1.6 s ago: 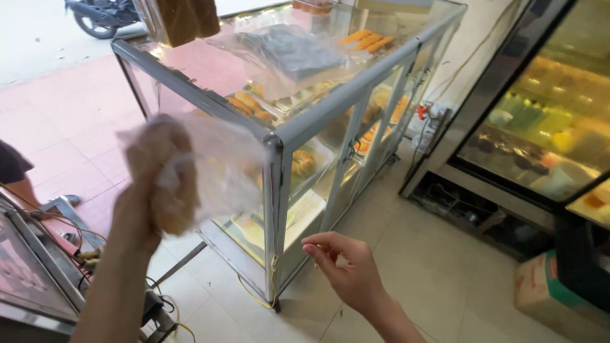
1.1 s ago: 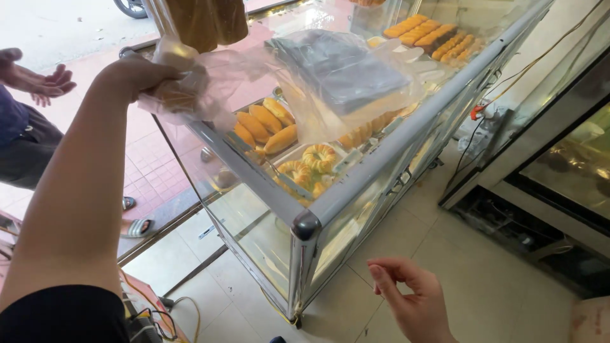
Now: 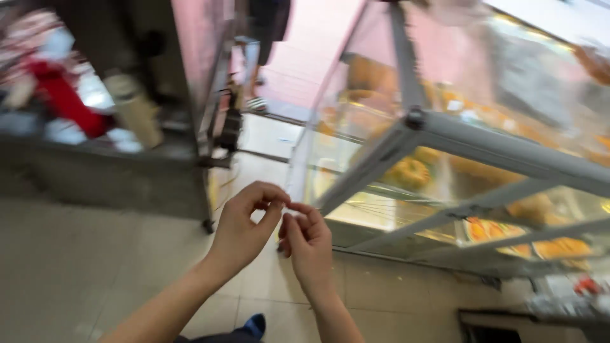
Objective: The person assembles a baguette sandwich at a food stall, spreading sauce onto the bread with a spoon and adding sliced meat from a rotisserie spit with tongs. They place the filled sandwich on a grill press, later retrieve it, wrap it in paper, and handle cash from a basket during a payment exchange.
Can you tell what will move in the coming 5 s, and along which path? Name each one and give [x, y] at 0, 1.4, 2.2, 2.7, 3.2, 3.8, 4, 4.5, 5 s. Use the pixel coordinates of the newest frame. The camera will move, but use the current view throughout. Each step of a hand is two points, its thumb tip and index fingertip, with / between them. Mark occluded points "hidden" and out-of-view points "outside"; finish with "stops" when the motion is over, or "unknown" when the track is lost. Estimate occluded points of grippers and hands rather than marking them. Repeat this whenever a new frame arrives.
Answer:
red squeeze bottle: [67, 97] [67, 97] [67, 97] [67, 97] [67, 97] [67, 97] [67, 97] [65, 85] [82, 84]
left hand: [278, 205]/[284, 204] outside outside outside outside outside outside outside outside
right hand: [288, 217]/[286, 208] outside outside outside outside outside outside [54, 85]/[92, 94] [75, 91]/[107, 96]

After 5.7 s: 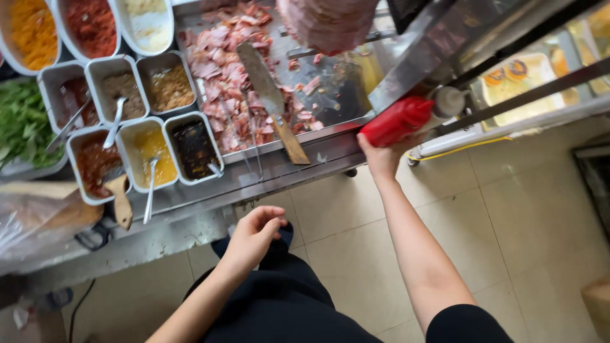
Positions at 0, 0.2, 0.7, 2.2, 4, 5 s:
red squeeze bottle: [396, 122] [414, 114] [417, 119] stops
wooden-handled knife: [272, 102] [272, 102] [272, 102] [325, 97] [215, 189] [301, 105]
left hand: [277, 220]/[282, 213] [277, 213]/[282, 206] [108, 215]/[109, 205] [282, 175]/[287, 169] outside [283, 140]/[280, 118]
right hand: [360, 137]/[410, 122] [373, 127]/[430, 123] [270, 167]/[299, 153] [329, 144]/[338, 127] unknown

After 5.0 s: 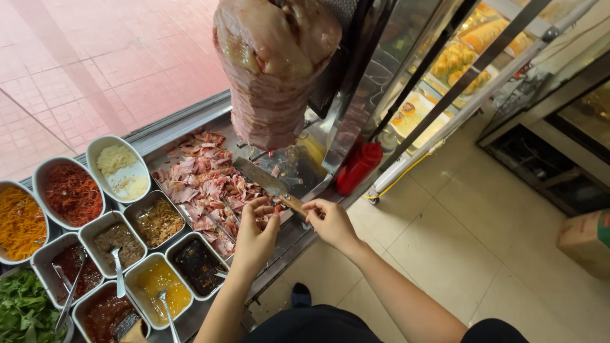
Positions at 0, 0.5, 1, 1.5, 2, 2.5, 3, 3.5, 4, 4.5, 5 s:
left hand: [278, 216]/[268, 201] [298, 247]/[292, 228] [336, 239]/[327, 227] [354, 185]/[340, 168] [355, 154]/[336, 126] [357, 161]/[331, 131] [362, 169]/[334, 137] [364, 171]/[334, 137] [363, 177]/[336, 145] [391, 246]/[379, 215] outside/[525, 340]
right hand: [309, 212]/[303, 209] [349, 204]/[346, 197] [399, 149]/[396, 142] [392, 112]/[386, 123] [386, 105]/[386, 116] [386, 113]/[393, 112] [384, 114]/[394, 113] [385, 114]/[392, 115] [385, 115]/[395, 116] [416, 236]/[416, 237] outside

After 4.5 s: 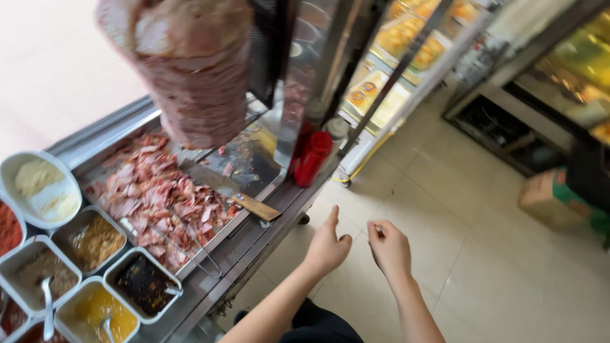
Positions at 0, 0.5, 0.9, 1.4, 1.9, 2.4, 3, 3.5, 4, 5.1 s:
left hand: [346, 238]/[333, 206] outside/[478, 314] outside outside outside outside outside outside outside outside
right hand: [370, 225]/[371, 225] outside outside outside outside outside outside outside outside outside

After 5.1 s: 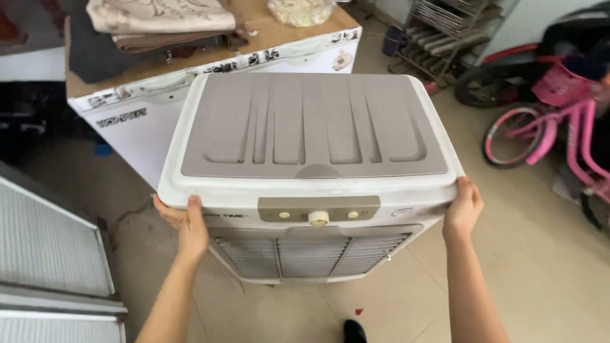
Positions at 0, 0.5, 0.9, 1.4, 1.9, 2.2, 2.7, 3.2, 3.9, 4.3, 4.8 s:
white and grey air cooler: [313, 181] [299, 174] [299, 174] hidden hidden hidden hidden hidden hidden hidden hidden
left hand: [195, 197]/[155, 198] [243, 234]/[210, 224] outside outside outside outside outside outside outside outside outside
right hand: [462, 179]/[453, 177] [448, 259]/[444, 246] outside outside outside outside outside outside outside outside unknown

